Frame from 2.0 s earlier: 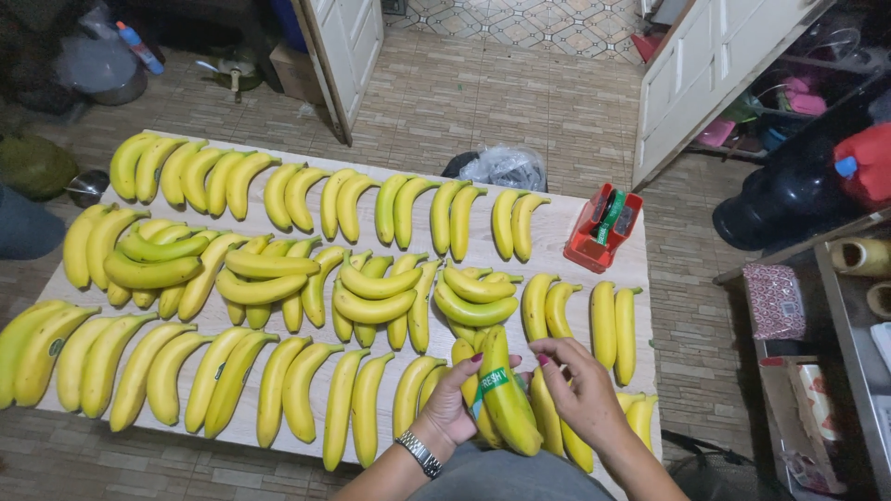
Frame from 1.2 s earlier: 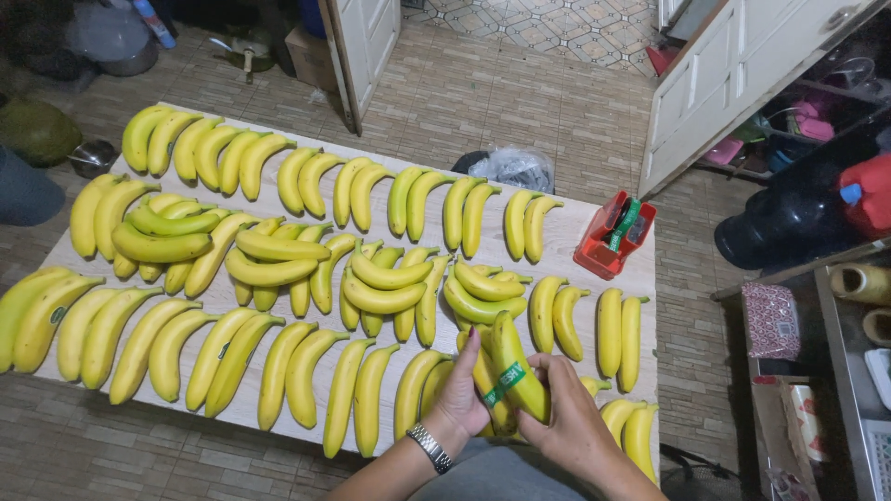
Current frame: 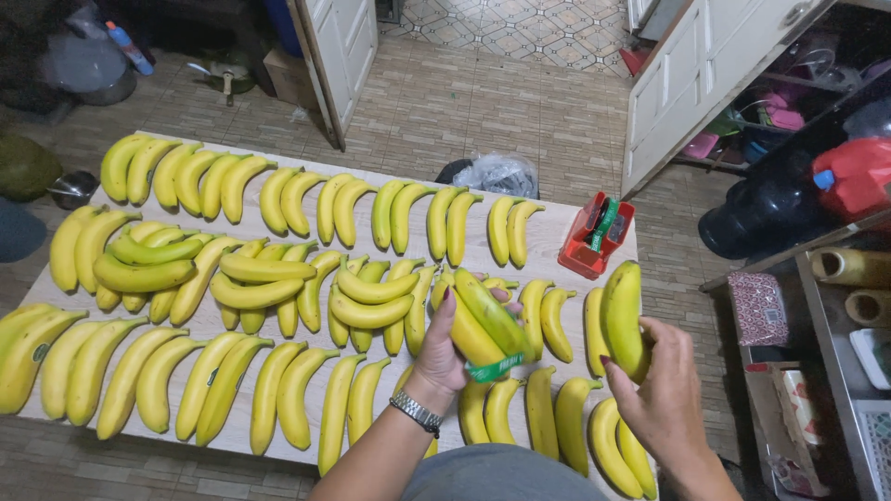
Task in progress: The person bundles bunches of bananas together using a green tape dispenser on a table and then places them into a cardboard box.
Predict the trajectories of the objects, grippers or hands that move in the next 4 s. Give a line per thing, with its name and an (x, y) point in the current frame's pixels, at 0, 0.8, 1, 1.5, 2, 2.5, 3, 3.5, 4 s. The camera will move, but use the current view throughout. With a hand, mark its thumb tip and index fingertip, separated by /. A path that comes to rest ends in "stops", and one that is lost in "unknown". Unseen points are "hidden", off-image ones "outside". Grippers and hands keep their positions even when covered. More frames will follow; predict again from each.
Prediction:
bunch of yellow-green bananas: (483, 328) (511, 352) (506, 346) (506, 326) (496, 330) (498, 334) (499, 360) (526, 454) (538, 465)
short green tape band: (494, 369) (502, 399) (507, 393) (509, 365) (501, 377) (489, 399) (551, 399) (546, 466) (580, 432)
left hand: (453, 296)/(487, 286) (488, 323)/(508, 308) (489, 317)/(517, 319) (481, 298)/(506, 299) (480, 306)/(488, 295) (457, 294)/(491, 294) (451, 321)/(488, 311) (489, 407)/(528, 382) (511, 490)/(572, 472)
right hand: (607, 365)/(639, 320) (524, 390)/(532, 345) (538, 394)/(539, 368) (544, 371)/(531, 374) (523, 393)/(521, 393) (502, 431)/(498, 426) (561, 408)/(561, 397) (551, 428)/(548, 427) (602, 407)/(597, 408)

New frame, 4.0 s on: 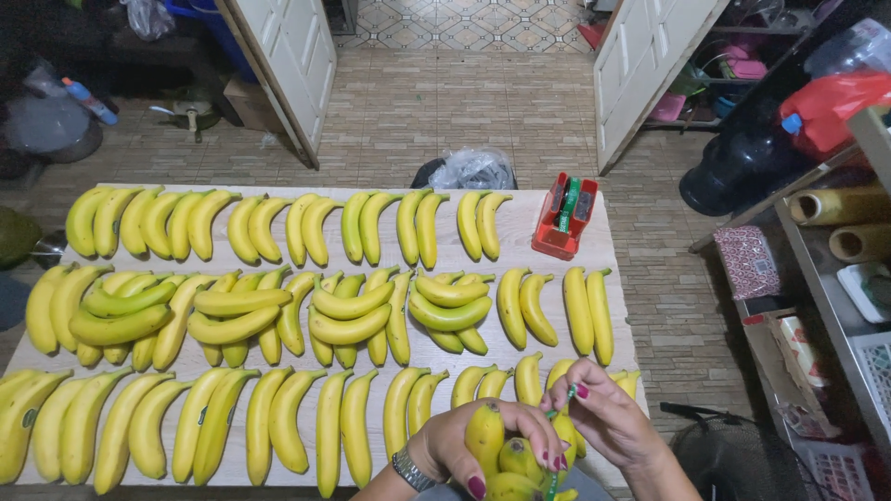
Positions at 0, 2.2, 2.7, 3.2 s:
bunch of yellow-green bananas: (507, 459) hidden hidden (538, 426)
short green tape band: (560, 417) (660, 329) (633, 349) hidden
right hand: (578, 389)/(574, 391) (661, 332)/(661, 324) (633, 352)/(632, 348) (588, 484)/(572, 476)

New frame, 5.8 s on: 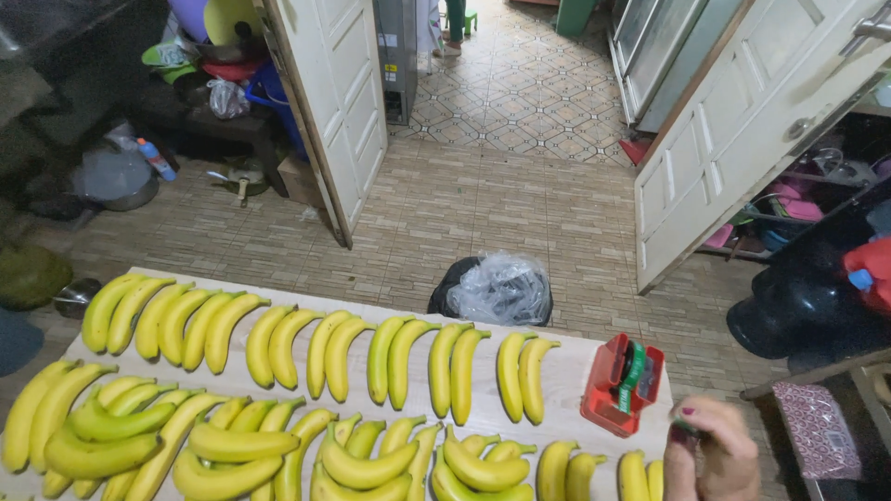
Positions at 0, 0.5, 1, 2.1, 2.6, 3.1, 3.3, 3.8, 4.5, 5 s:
right hand: (676, 440)/(677, 418) (532, 286)/(535, 254) (497, 451)/(480, 435) outside outside outside outside outside outside outside

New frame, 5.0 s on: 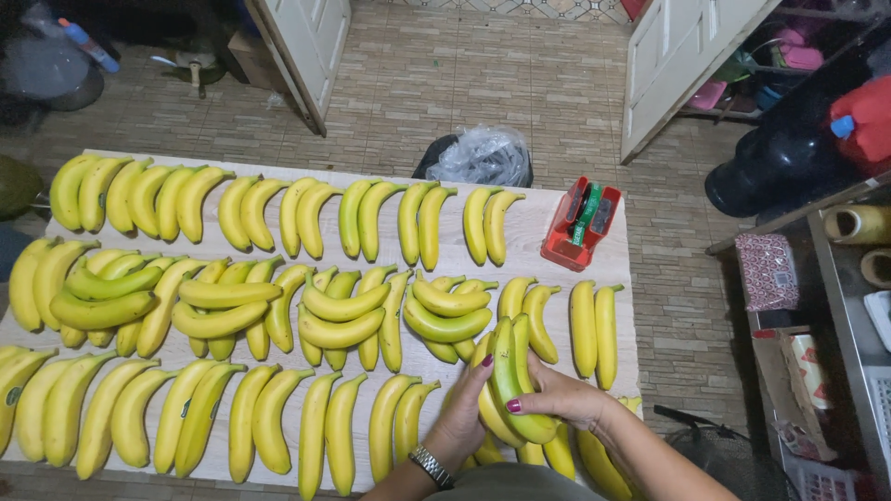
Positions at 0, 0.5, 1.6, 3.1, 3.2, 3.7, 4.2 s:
bunch of yellow-green bananas: (512, 383) (523, 391) (588, 362) (557, 318) (562, 315) (550, 308) (555, 312)
long green printed tape strip: hidden hidden hidden hidden (591, 241) (594, 276) (571, 286)
left hand: (493, 357)/(509, 337) (509, 370)/(535, 365) (554, 256)/(554, 256) (587, 249)/(583, 250) (598, 254)/(595, 257) (602, 328)/(599, 337) (566, 333)/(568, 339)
right hand: (511, 404)/(500, 345) (524, 412)/(504, 364) (622, 372)/(552, 362) (549, 310)/(533, 302) (549, 305)/(532, 295) (562, 309)/(555, 304) (573, 315)/(569, 318)

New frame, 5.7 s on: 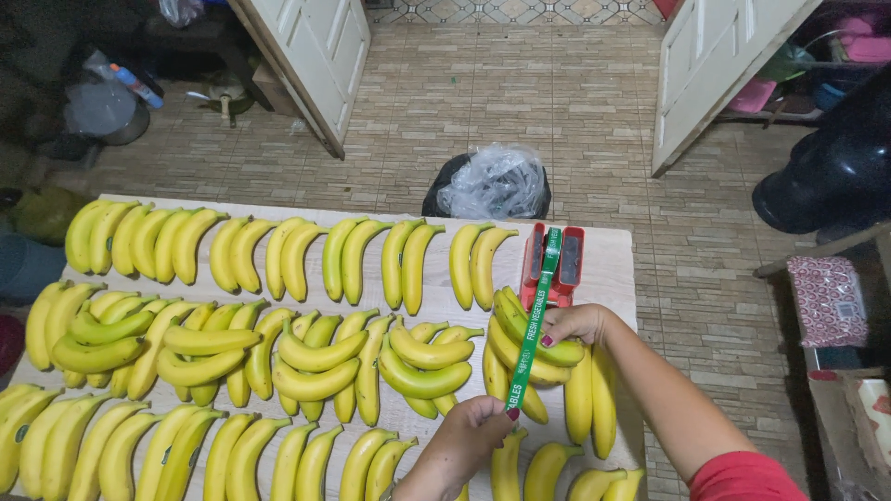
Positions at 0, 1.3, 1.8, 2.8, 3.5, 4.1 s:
bunch of yellow-green bananas: (529, 344) (527, 350) (528, 348) (541, 348) (545, 351) (551, 357)
long green printed tape strip: (530, 341) (536, 336) (533, 339) (536, 336) (542, 341) (546, 355)
left hand: (514, 415)/(514, 426) (516, 385)/(518, 387) (527, 367)/(527, 347) (527, 323)/(522, 320) (533, 318)/(525, 315) (540, 321)/(526, 322)
right hand: (545, 345)/(517, 345) (536, 363)/(508, 358) (535, 365)/(508, 358) (540, 377)/(516, 353) (545, 369)/(523, 349) (547, 322)/(551, 343)

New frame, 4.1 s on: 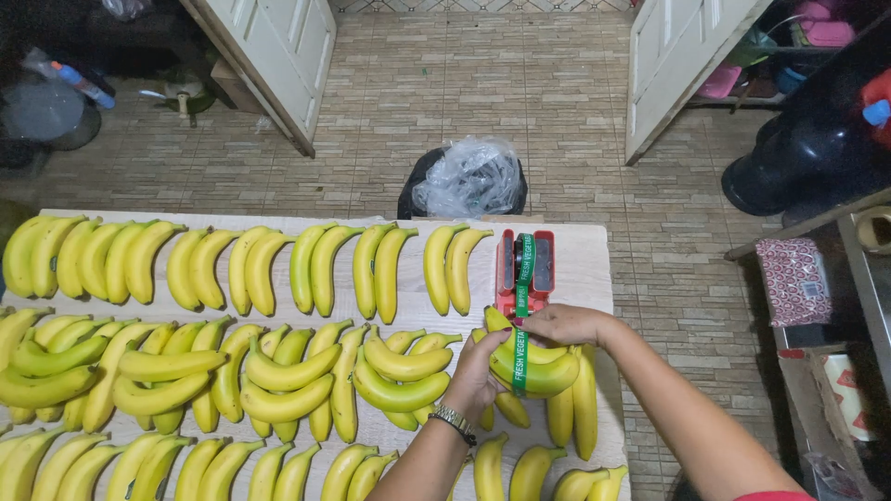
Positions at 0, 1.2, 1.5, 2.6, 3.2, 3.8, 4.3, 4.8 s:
bunch of yellow-green bananas: (526, 362) (522, 383) (512, 384) (514, 383) (522, 449) outside outside outside
long green printed tape strip: (521, 359) (515, 373) (509, 375) (511, 374) (525, 448) outside outside outside
left hand: (513, 326)/(500, 326) (499, 360)/(494, 353) (487, 360)/(481, 347) (492, 357)/(481, 352) (492, 419)/(484, 390) outside outside outside/(465, 497)
right hand: (521, 325)/(527, 345) (516, 325)/(517, 335) (516, 331)/(517, 336) (518, 327)/(518, 338) (545, 412)/(541, 410) (559, 471)/(557, 473) outside/(558, 490) outside

